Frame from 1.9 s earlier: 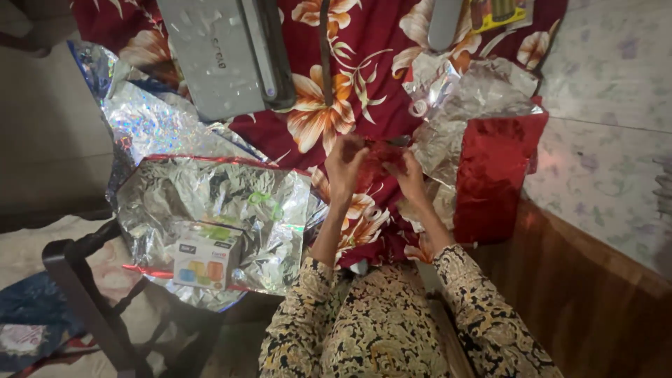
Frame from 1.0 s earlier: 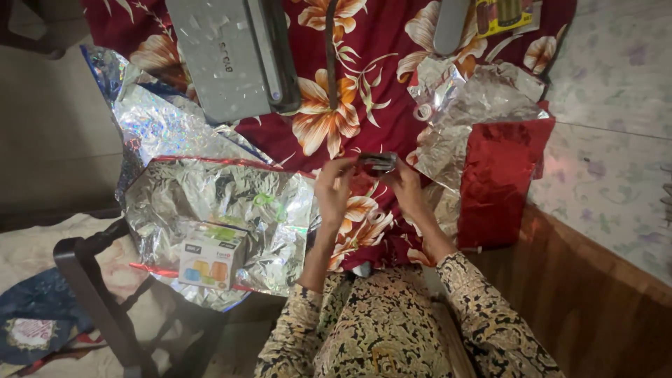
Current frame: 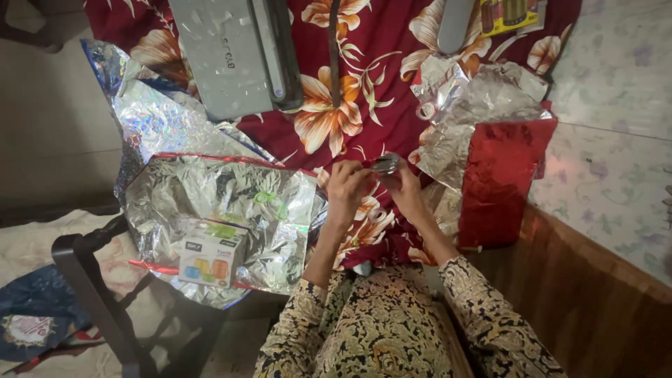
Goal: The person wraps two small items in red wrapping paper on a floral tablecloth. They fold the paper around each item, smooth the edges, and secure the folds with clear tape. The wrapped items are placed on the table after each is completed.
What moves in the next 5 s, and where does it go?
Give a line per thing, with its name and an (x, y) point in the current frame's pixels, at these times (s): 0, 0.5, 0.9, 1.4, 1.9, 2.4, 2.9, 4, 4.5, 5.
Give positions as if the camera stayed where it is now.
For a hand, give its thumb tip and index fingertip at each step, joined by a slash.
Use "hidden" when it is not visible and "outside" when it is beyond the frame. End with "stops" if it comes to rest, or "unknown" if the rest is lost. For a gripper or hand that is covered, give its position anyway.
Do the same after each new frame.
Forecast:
left hand: (369, 180)/(368, 169) (362, 175)/(359, 159) (364, 176)/(367, 166) (363, 174)/(365, 167) (369, 181)/(371, 173) (370, 189)/(374, 174) (368, 180)/(365, 162) (373, 164)/(369, 153) (368, 168)/(369, 144) (363, 168)/(368, 161)
right hand: (381, 177)/(386, 156) (386, 176)/(388, 162) (387, 172)/(393, 167) (387, 176)/(387, 168) (383, 174)/(384, 164) (384, 177)/(385, 168) (391, 168)/(393, 158) (378, 163)/(401, 148) (378, 166)/(401, 148) (379, 177)/(396, 157)

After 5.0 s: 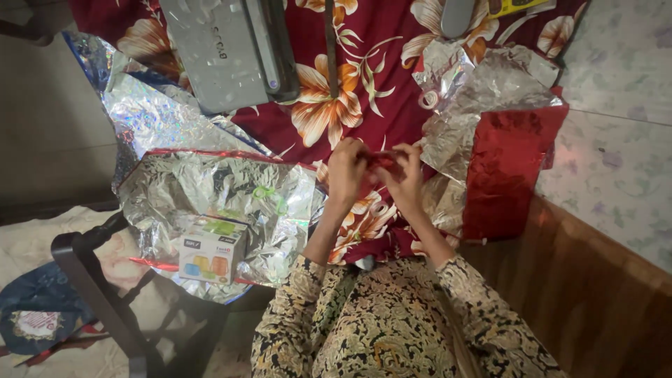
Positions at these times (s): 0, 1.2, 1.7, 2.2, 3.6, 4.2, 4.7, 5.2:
small item wrapped in red foil paper: (380, 163) (376, 163) (374, 162) (369, 149) (371, 154) (367, 155) (361, 136) (363, 160)
left hand: (362, 160)/(367, 153) (367, 174)/(370, 151) (365, 148)/(367, 144) (369, 111)/(372, 107) (362, 143)/(370, 127) (357, 148)/(365, 121) (411, 94)/(422, 82) (409, 81)/(419, 79)
right hand: (379, 168)/(396, 148) (381, 157)/(382, 150) (386, 144)/(385, 137) (388, 118)/(387, 107) (388, 137)/(378, 117) (382, 146)/(372, 122) (375, 139)/(381, 120) (378, 151)/(370, 124)

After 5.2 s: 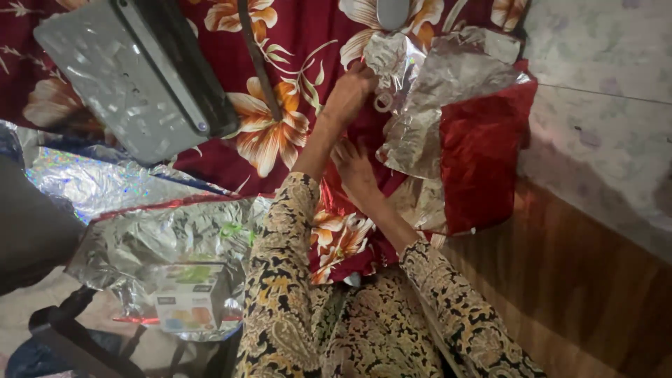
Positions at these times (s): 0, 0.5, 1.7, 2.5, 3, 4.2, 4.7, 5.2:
small silver foil scrap: (393, 63) (341, 101) (352, 101) (347, 95) stops
small roll of clear tape: (383, 101) (343, 109) (350, 102) stops
dark narrow knife: (260, 71) (260, 71) (260, 71) (254, 81) (267, 97) stops
left hand: (364, 89)/(374, 85) (325, 134)/(329, 121) (313, 108)/(312, 109) (274, 98)/(274, 98) (327, 155)/(323, 152) (327, 134)/(317, 125) (324, 142)/(324, 131) (329, 137)/(327, 130)
right hand: (347, 171)/(332, 145) (350, 172)/(334, 155) (350, 178)/(328, 145) (351, 177)/(330, 142) (353, 178)/(330, 147) (358, 163)/(347, 155) (365, 163)/(340, 147) (356, 171)/(330, 150)

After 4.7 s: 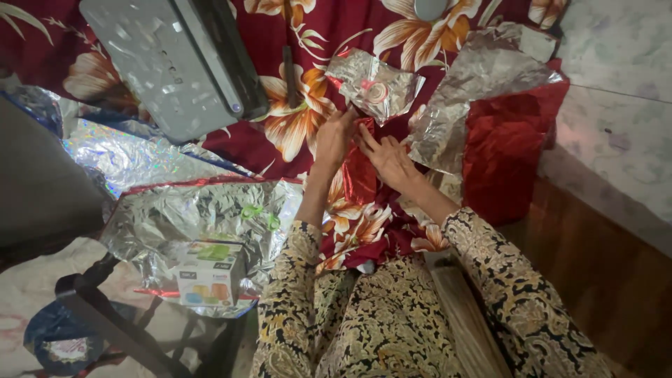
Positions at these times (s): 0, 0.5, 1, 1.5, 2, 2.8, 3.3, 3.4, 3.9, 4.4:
small item wrapped in red foil paper: (360, 165) (361, 163) (370, 156) (362, 173) (363, 190) (375, 191) stops
left hand: (352, 126)/(354, 116) (356, 122)/(355, 115) (362, 194)/(345, 184) (339, 220)/(327, 203) (350, 233)/(334, 210) (348, 232)/(342, 222) (347, 225)/(342, 219) (343, 224)/(339, 219) (348, 221)/(346, 216) (341, 238)/(342, 234)
right hand: (389, 152)/(366, 134) (381, 157)/(358, 134) (381, 174)/(383, 157) (385, 184)/(401, 157) (366, 215)/(359, 199) (375, 215)/(369, 206) (375, 215)/(370, 211) (376, 224)/(371, 207) (375, 218)/(373, 215) (371, 224)/(368, 220)

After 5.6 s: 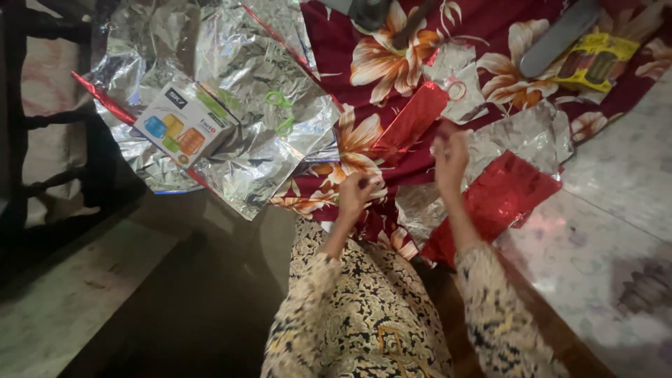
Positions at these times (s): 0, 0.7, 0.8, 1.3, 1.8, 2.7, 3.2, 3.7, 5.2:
small item wrapped in red foil paper: (410, 124) (410, 124) (410, 124) (410, 124) (410, 124) (421, 129) (413, 151) (412, 152) (410, 146)
left hand: (376, 184)/(370, 177) (369, 218)/(363, 211) (367, 218)/(359, 212) (356, 209)/(345, 205) (378, 167)/(374, 152) (455, 92)/(473, 49) (438, 130)/(439, 85) (435, 138)/(440, 96) (426, 140)/(462, 112)
right hand: (436, 140)/(442, 132) (380, 206)/(381, 200) (375, 209)/(376, 203) (376, 202)/(374, 189) (424, 185)/(417, 179) (459, 116)/(474, 108) (460, 145)/(468, 138) (454, 153)/(458, 150) (456, 155)/(457, 144)

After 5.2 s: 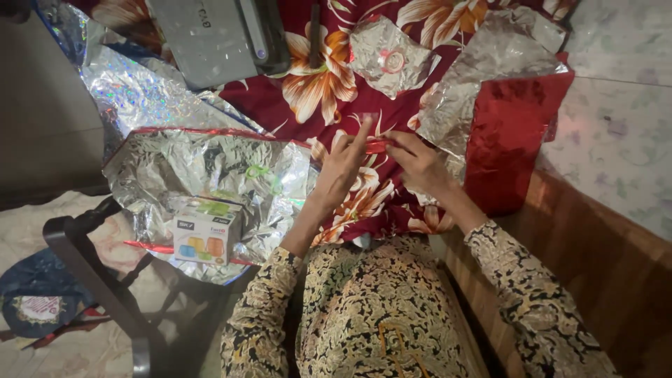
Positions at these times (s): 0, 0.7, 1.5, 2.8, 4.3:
small item wrapped in red foil paper: (375, 147) (366, 142) (369, 143) (371, 146) outside
left hand: (358, 155)/(366, 119) (370, 150)/(369, 144) (375, 146)/(370, 142) (365, 154)/(364, 145) outside
right hand: (393, 153)/(385, 145) (385, 149)/(382, 139) (385, 150)/(378, 142) (385, 154)/(383, 145) (396, 142)/(411, 121)

